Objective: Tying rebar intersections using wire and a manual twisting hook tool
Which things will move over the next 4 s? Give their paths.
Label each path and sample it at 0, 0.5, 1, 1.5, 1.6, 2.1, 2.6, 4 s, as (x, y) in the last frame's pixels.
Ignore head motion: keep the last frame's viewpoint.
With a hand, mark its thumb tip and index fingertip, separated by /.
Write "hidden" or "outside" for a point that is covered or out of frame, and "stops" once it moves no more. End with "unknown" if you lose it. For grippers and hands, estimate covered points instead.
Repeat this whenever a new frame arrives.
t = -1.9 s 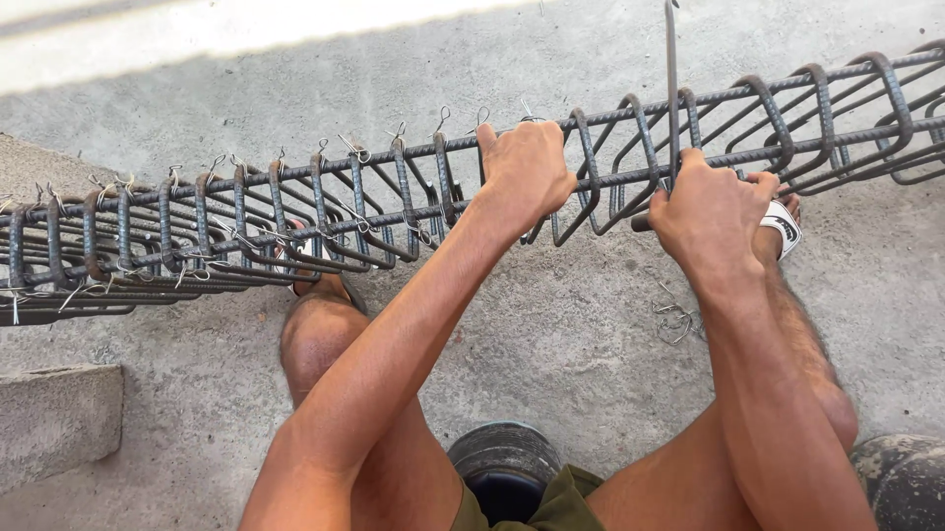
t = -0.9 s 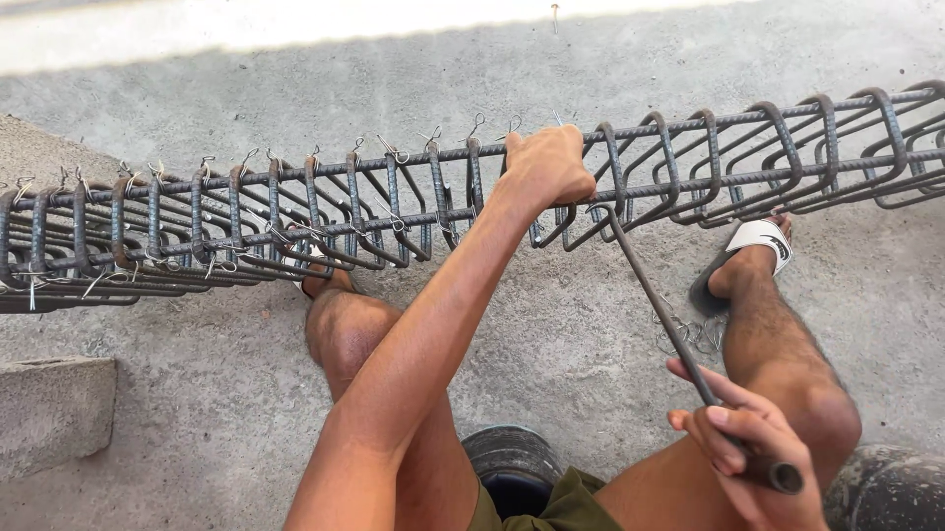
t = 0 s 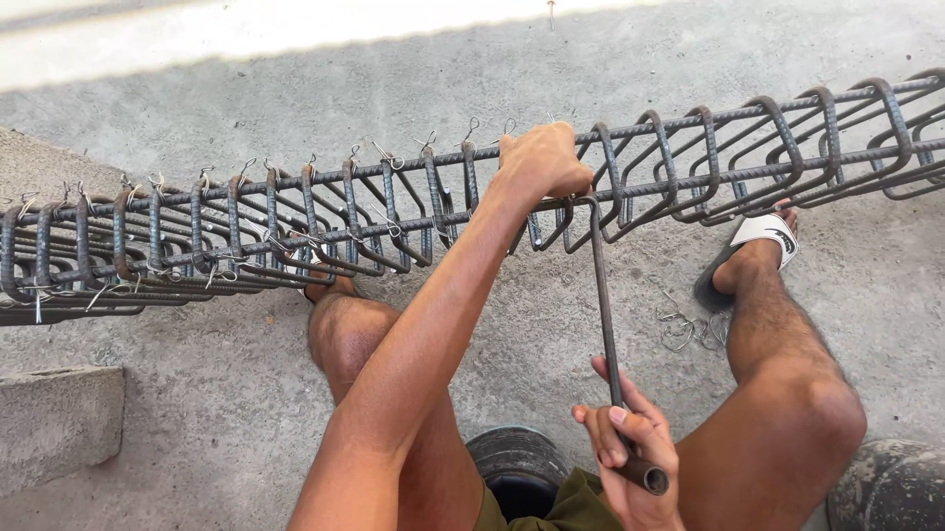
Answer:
T-handled metal twisting hook: (607, 332) (589, 329) (593, 327) (593, 330) (603, 330) (664, 320) (682, 323) (643, 314)
right hand: (618, 410)/(593, 361) (585, 413)/(576, 360) (581, 411)/(586, 360) (588, 415)/(592, 360) (610, 416)/(602, 359) (673, 433)/(685, 313) (768, 410)/(694, 329) (661, 370)/(670, 359)

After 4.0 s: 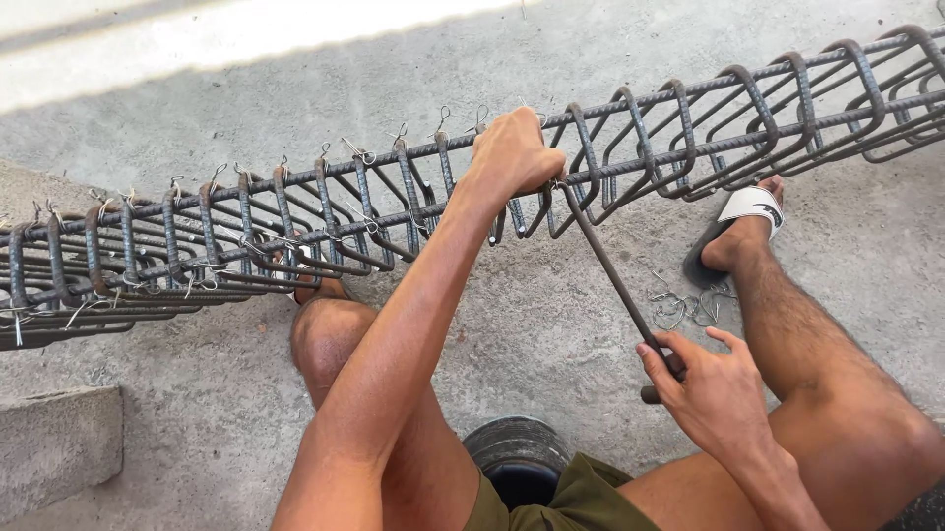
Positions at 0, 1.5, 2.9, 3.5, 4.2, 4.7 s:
T-handled metal twisting hook: (626, 299) (597, 317) (615, 317) (661, 341) (566, 151) (602, 124)
left hand: (539, 162)/(534, 160) (530, 163)/(532, 164) (557, 181)/(540, 167) (552, 184)/(522, 183) (552, 190)/(530, 160) (543, 171)/(517, 157)
right hand: (647, 354)/(655, 343) (615, 370)/(608, 388) (640, 355)/(636, 379) (701, 394)/(678, 411) (583, 187)/(569, 155) (612, 171)/(607, 131)

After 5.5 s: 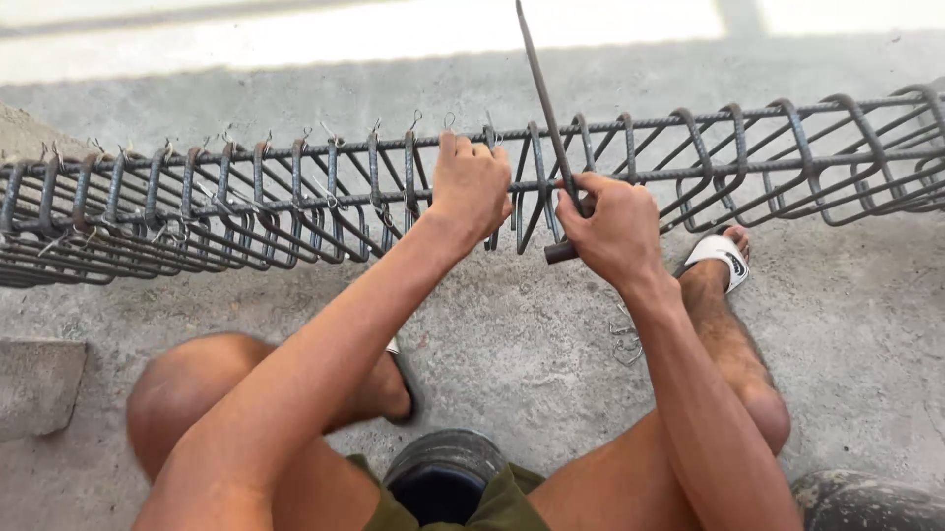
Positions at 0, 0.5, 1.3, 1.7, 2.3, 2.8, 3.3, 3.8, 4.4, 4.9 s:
T-handled metal twisting hook: (555, 140) (570, 167) (715, 219) (716, 226) (697, 215) (602, 178) (517, 182) (517, 185) (609, 139) (637, 127)
short piece of tie wire: hidden hidden hidden hidden (633, 356) (571, 354) (485, 350) (480, 350) (500, 253) (523, 136)
left hand: (501, 197)/(487, 160) (525, 186)/(517, 166) (587, 317)/(584, 303) (632, 378)/(629, 357) (613, 349)/(619, 342) (537, 400)/(535, 398) (505, 374)/(499, 376) (493, 384)/(489, 382) (490, 218)/(528, 214) (521, 89)/(551, 92)
right hand: (559, 199)/(560, 185) (568, 219)/(583, 206) (713, 275)/(735, 255) (724, 285)/(734, 267) (712, 281)/(723, 257) (605, 238)/(619, 195) (517, 242)/(530, 203) (514, 251)/(529, 209) (608, 190)/(613, 156) (643, 171)/(647, 153)

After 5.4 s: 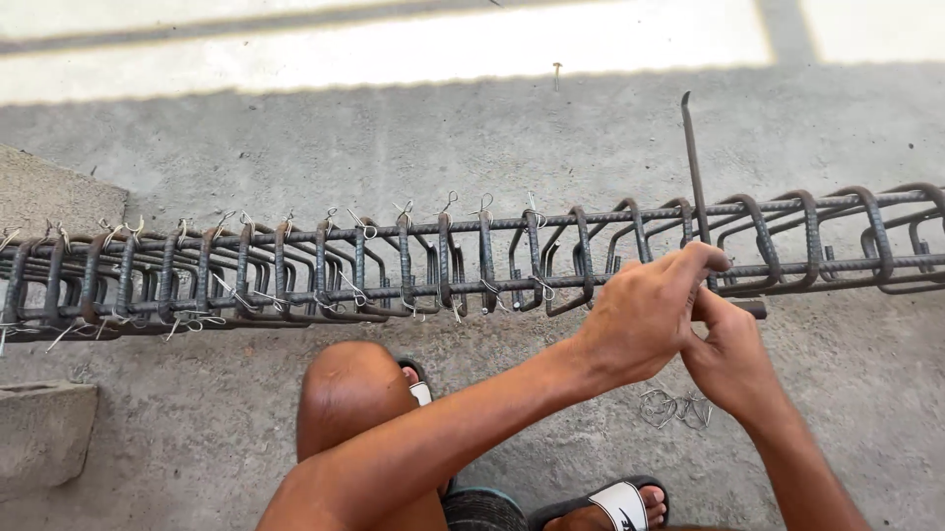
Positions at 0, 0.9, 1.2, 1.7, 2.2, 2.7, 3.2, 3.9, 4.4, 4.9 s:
T-handled metal twisting hook: (701, 214) (724, 215) stops
short piece of tie wire: (614, 295) (654, 364) (652, 384) (657, 359) (649, 380) (607, 439) (637, 361) (649, 322) (657, 296) (656, 273)
left hand: (707, 292)/(718, 262) (655, 351)/(660, 353) (657, 391)/(655, 386) (658, 343)/(647, 347) (641, 356)/(612, 387) (597, 436)/(565, 446) (612, 354)/(596, 387) (640, 310)/(608, 326) (649, 275)/(616, 306) (631, 248)/(609, 260)
right hand: (668, 327)/(662, 316) (659, 394)/(654, 399) (645, 388)/(665, 447) (667, 366)/(680, 405) (671, 386)/(683, 410) (641, 455)/(645, 467) (660, 374)/(669, 367) (675, 333)/(682, 352) (685, 303)/(694, 318) (687, 294)/(690, 295)

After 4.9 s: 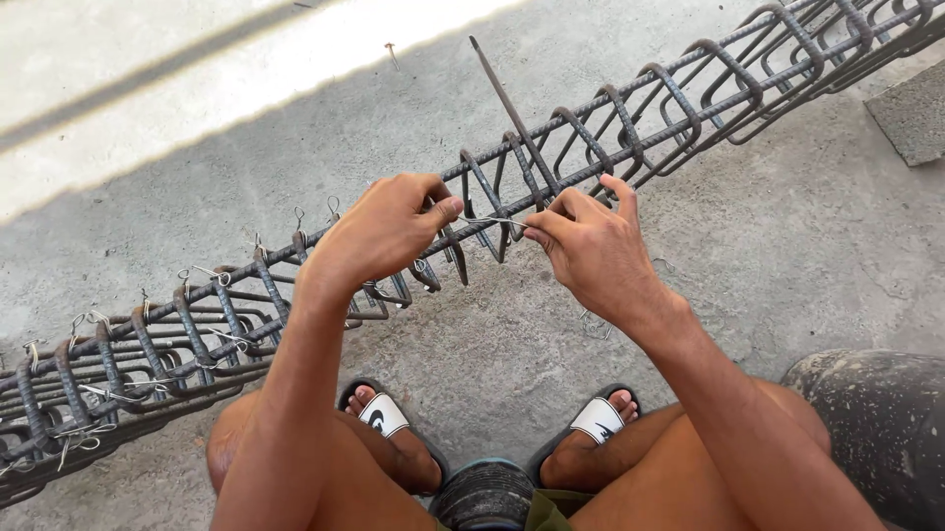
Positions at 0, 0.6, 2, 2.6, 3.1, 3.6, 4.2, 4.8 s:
short piece of tie wire: (492, 221) (481, 213) (473, 221) (451, 226) (428, 219) (445, 208) (443, 201) (428, 188)
left hand: (451, 208)/(447, 226) (451, 191)/(429, 197) (438, 209)/(411, 207) (437, 198)/(406, 186) (430, 163)/(411, 205) (419, 171)/(417, 204) (424, 157)/(410, 177) (420, 159)/(415, 171)
right hand: (527, 229)/(533, 228) (524, 231)/(529, 228) (518, 223)/(521, 222) (469, 237)/(476, 234) (447, 222)/(457, 218) (467, 209)/(475, 209) (461, 205)/(471, 202) (464, 204)/(473, 198)

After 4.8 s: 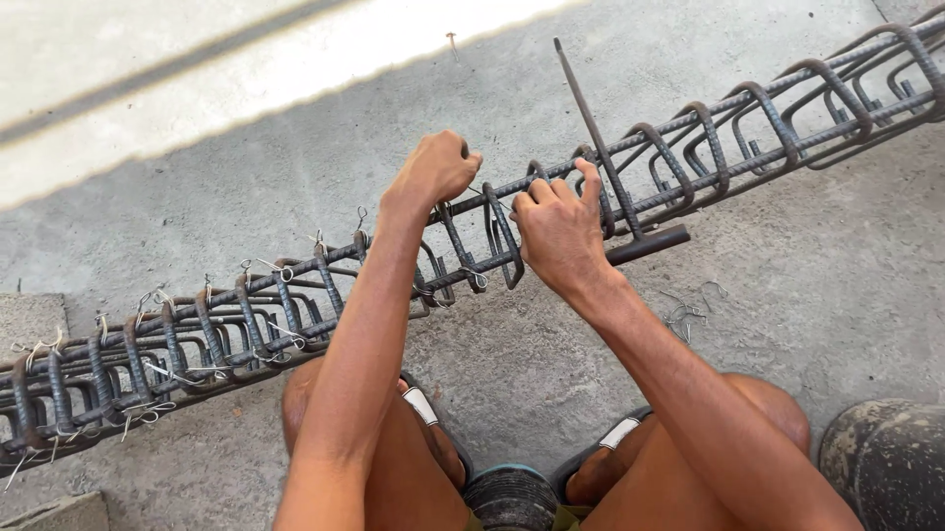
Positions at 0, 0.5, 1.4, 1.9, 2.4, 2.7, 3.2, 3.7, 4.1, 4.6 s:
short piece of tie wire: (480, 193) (481, 189) (513, 200) (501, 195) (486, 200) (488, 207) (486, 200) (509, 187) (500, 191) (486, 172)
left hand: (475, 162)/(467, 173) (483, 162)/(481, 176) (488, 183)/(486, 165) (476, 180)/(472, 187) (469, 179)/(455, 190) (465, 189)/(456, 180) (481, 200)/(459, 175) (500, 196)/(452, 190) (506, 204)/(448, 193) (504, 181)/(458, 180)
right hand: (516, 214)/(527, 209) (523, 213)/(532, 210) (531, 206)/(535, 207) (529, 208)/(536, 211) (504, 204)/(521, 202) (493, 197)/(514, 200) (487, 194)/(498, 195) (533, 162)/(540, 170) (584, 183)/(584, 172) (580, 195)/(585, 182)

